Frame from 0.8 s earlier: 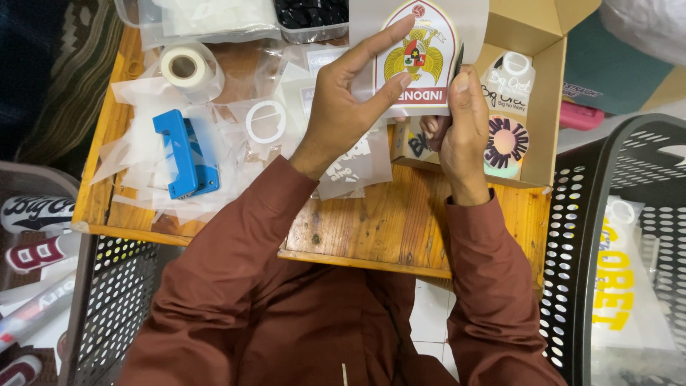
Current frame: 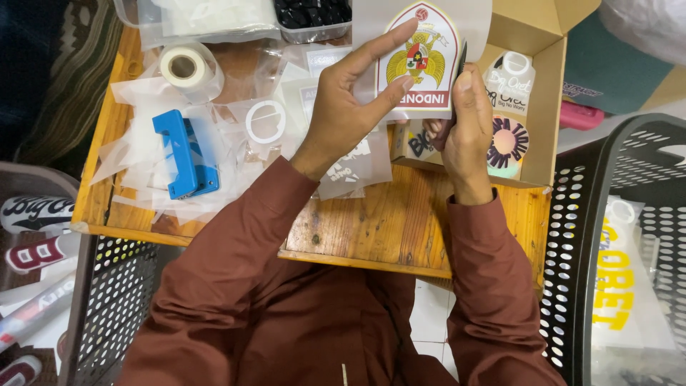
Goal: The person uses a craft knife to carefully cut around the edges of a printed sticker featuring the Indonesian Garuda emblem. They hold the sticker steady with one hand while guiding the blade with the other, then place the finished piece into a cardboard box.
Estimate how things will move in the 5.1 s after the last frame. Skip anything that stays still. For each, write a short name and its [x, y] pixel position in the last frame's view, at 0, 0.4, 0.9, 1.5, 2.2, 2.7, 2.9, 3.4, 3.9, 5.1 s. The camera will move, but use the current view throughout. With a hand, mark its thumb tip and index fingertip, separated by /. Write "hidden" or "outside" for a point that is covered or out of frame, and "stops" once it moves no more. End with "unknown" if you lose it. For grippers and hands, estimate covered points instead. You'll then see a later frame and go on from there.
Garuda emblem sticker on translucent sheet: [419, 59] [419, 59] [420, 60] [420, 62] [420, 64] [421, 65] [421, 65] [421, 66] [422, 67] [424, 73]
left hand: [413, 81]/[413, 27] [412, 80]/[412, 25] [413, 82]/[415, 30] [412, 82]/[413, 29] [409, 85]/[415, 33] [410, 88]/[415, 35] [408, 87]/[416, 34] [409, 90]/[417, 38] [409, 89]/[417, 38] [408, 94]/[424, 46]

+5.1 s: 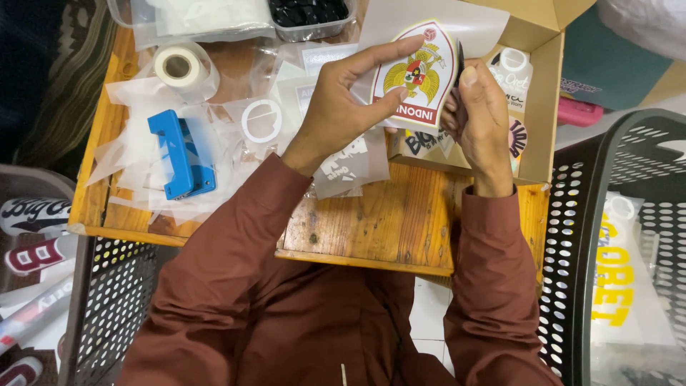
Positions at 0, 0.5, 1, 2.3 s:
left hand: [403, 92]/[419, 43] [405, 94]/[420, 47] [406, 97]/[423, 50] [407, 100]/[426, 57]

